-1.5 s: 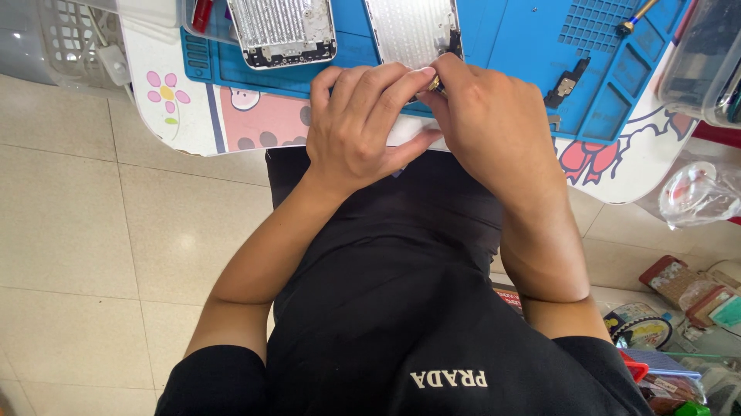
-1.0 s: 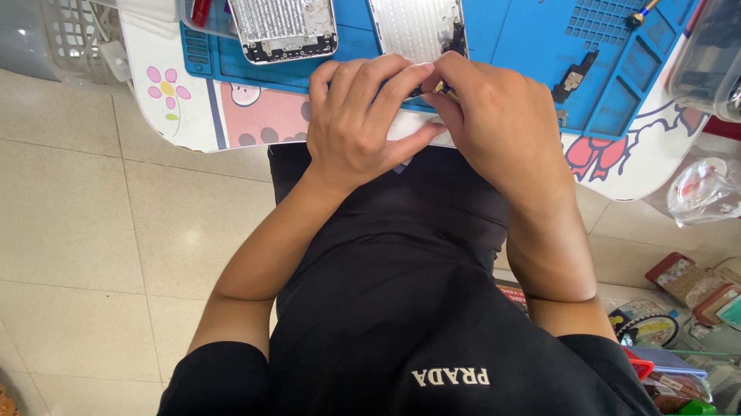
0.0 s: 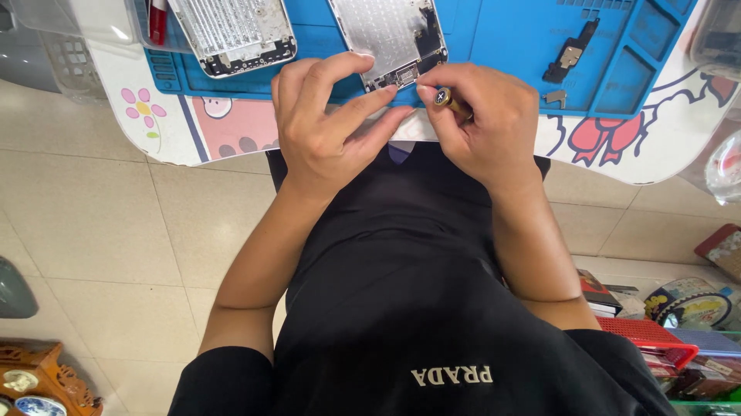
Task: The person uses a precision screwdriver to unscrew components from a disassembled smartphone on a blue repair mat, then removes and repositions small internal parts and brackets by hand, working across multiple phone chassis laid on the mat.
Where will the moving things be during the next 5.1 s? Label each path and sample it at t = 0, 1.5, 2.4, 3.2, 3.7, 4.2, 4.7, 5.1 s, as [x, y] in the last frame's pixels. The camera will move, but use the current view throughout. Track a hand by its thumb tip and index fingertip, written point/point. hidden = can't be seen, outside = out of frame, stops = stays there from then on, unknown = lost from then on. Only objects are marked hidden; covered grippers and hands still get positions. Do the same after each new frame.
gold precision screwdriver: [455, 105] [660, 38] [618, 14] [657, 46] [587, 43] [584, 37] [594, 64] [503, 90]
smooth silver phone chassis: [382, 17] outside outside outside outside outside outside [385, 0]
left hand: [408, 111]/[391, 89] [402, 97]/[396, 68] [401, 97]/[398, 69] [400, 95]/[394, 66] [403, 94]/[397, 65] [402, 91]/[396, 65] [409, 99]/[393, 67] [414, 113]/[397, 83]
right hand: [423, 86]/[429, 82] [608, 57]/[587, 41] [570, 40]/[560, 37] [646, 79]/[612, 23] [585, 38]/[564, 32] [575, 36]/[562, 23] [621, 74]/[571, 56] [556, 90]/[493, 82]

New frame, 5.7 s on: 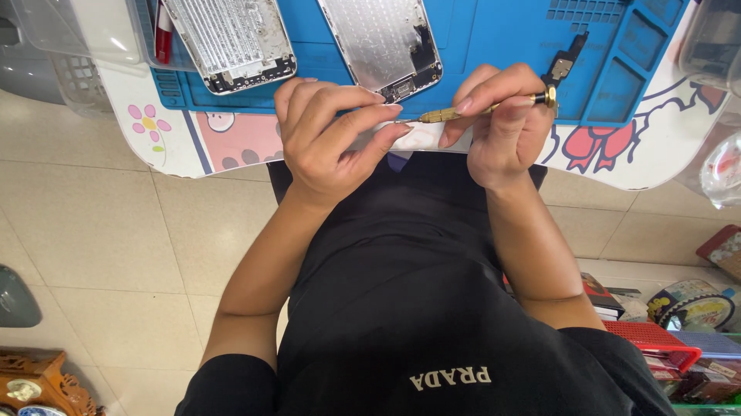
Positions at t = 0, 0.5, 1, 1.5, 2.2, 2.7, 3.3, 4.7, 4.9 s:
gold precision screwdriver: [480, 110] [478, 108] [477, 106] [471, 105] [467, 105] [489, 86] [506, 61] [472, 59] [472, 58]
smooth silver phone chassis: [379, 25] [379, 25] [379, 25] [379, 25] [379, 25] [373, 5] [380, 9] stops
left hand: [408, 128]/[393, 114] [403, 122]/[391, 116] [402, 126]/[390, 119] [398, 125]/[385, 118] [400, 134]/[380, 113] [401, 122]/[379, 90] [405, 140]/[389, 109] [410, 137]/[400, 112] [406, 137]/[396, 112]
right hand: [524, 110]/[471, 101] [521, 107]/[470, 99] [515, 107]/[467, 98] [510, 103]/[464, 95] [508, 103]/[462, 95] [535, 83]/[482, 71] [504, 57]/[492, 47] [491, 46]/[466, 51] [488, 48]/[462, 54]

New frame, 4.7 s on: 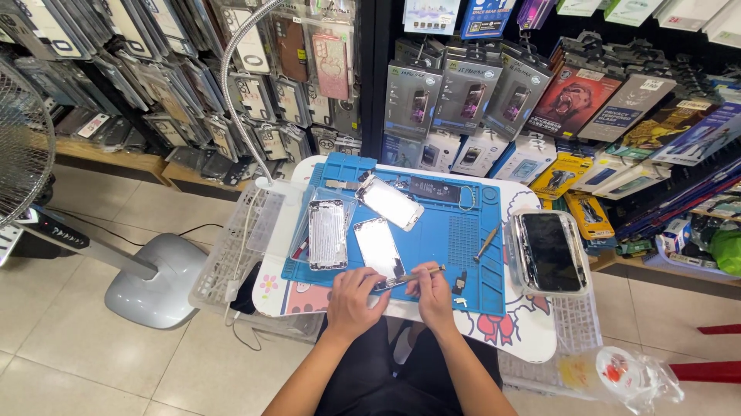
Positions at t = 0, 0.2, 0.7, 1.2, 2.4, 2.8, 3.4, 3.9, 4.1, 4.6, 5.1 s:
gold precision screwdriver: [417, 275] [417, 275] [417, 273] [420, 268] [399, 275] [399, 270] [398, 267] [397, 269] [397, 270] [396, 271] [386, 271]
smooth silver phone chassis: [380, 251] [378, 251] [375, 249] [367, 245] [363, 246] [363, 242] [366, 245] [366, 247] stops
left hand: [387, 293]/[383, 279] [385, 293]/[381, 279] [382, 290]/[378, 274] [373, 288]/[364, 268] [367, 281]/[363, 271] stops
right hand: [423, 269]/[414, 273] [422, 270]/[413, 274] [423, 268]/[412, 271] [421, 264]/[412, 267] [393, 274]/[393, 276] [391, 270]/[392, 270] [391, 268]/[394, 267] [389, 270]/[390, 270] [389, 271]/[391, 272] [387, 272]/[390, 272] [376, 270]/[379, 272]

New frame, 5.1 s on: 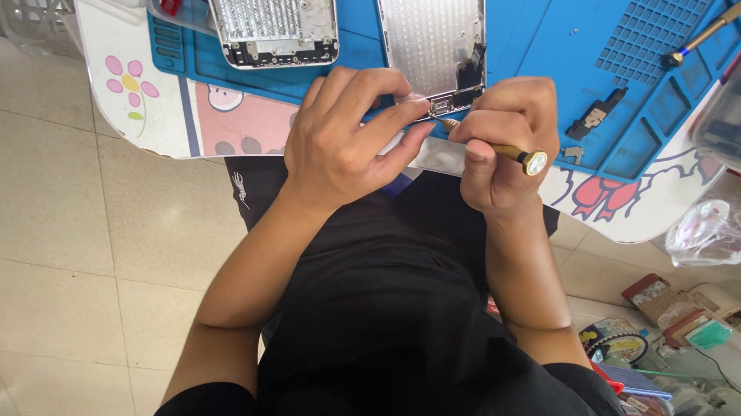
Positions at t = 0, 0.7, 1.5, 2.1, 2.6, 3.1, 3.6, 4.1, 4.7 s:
gold precision screwdriver: [489, 141] [461, 135] [452, 143] [455, 147] [483, 156] [590, 112] [604, 119] [590, 131] [524, 133]
left hand: [419, 126]/[421, 102] [420, 133]/[413, 115] [419, 132]/[411, 116] [418, 132]/[410, 116] [417, 129]/[410, 111] [426, 128]/[424, 109] [425, 130]/[420, 110] [425, 127]/[422, 102] [423, 135]/[419, 103]
right hand: [467, 142]/[463, 126] [436, 140]/[479, 143] [433, 142]/[444, 126] [432, 140]/[444, 136] [470, 157]/[486, 147] [598, 127]/[599, 109] [611, 131]/[613, 113] [597, 142]/[603, 120] [541, 133]/[522, 118]

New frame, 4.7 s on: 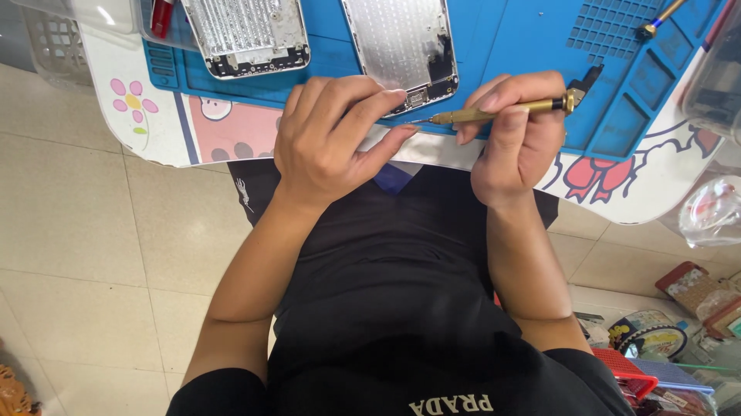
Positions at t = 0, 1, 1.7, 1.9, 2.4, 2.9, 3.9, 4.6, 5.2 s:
gold precision screwdriver: [500, 112] [489, 113] [489, 120] [485, 122] [483, 122] [481, 121] [513, 104] [502, 105] [501, 104]
smooth silver phone chassis: [401, 30] [396, 38] [396, 38] [396, 38] [396, 38] [396, 38] [398, 43] [398, 49] [396, 55]
left hand: [407, 125]/[396, 94] [404, 122]/[391, 116] [397, 128]/[384, 120] [398, 128]/[384, 122] [399, 129]/[386, 120] [398, 130]/[384, 121] [399, 135]/[401, 95] stops
right hand: [515, 110]/[498, 98] [507, 113]/[490, 100] [518, 129]/[495, 109] [509, 129]/[490, 110] [507, 126]/[488, 110] [505, 124]/[487, 108] [531, 113]/[510, 95] [519, 115]/[499, 94] [514, 112]/[497, 94]

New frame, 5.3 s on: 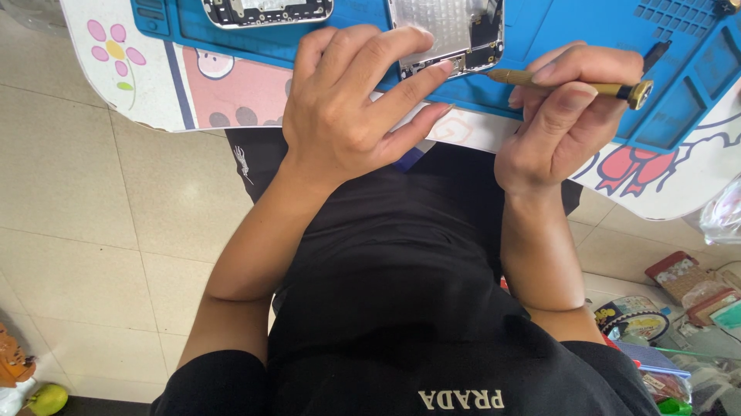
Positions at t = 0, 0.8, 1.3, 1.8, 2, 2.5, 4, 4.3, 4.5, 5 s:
gold precision screwdriver: [562, 84] [544, 97] [543, 96] [543, 96] [551, 98] [553, 106] [545, 105] [566, 92] [577, 85] [569, 89]
left hand: [439, 106]/[445, 62] [441, 100]/[435, 75] [437, 99]/[438, 83] [437, 94]/[434, 81] [439, 98]/[434, 84] [440, 103]/[433, 92] [440, 111]/[432, 88] [449, 104]/[434, 75] [436, 110]/[451, 59] [433, 113]/[448, 68]
right hand: [580, 98]/[557, 71] [569, 113]/[543, 79] [568, 111]/[542, 81] [568, 111]/[542, 81] [577, 114]/[550, 83] [585, 121]/[554, 93] [570, 119]/[544, 91] [602, 111]/[572, 81] [603, 102]/[574, 74] [577, 108]/[556, 77]

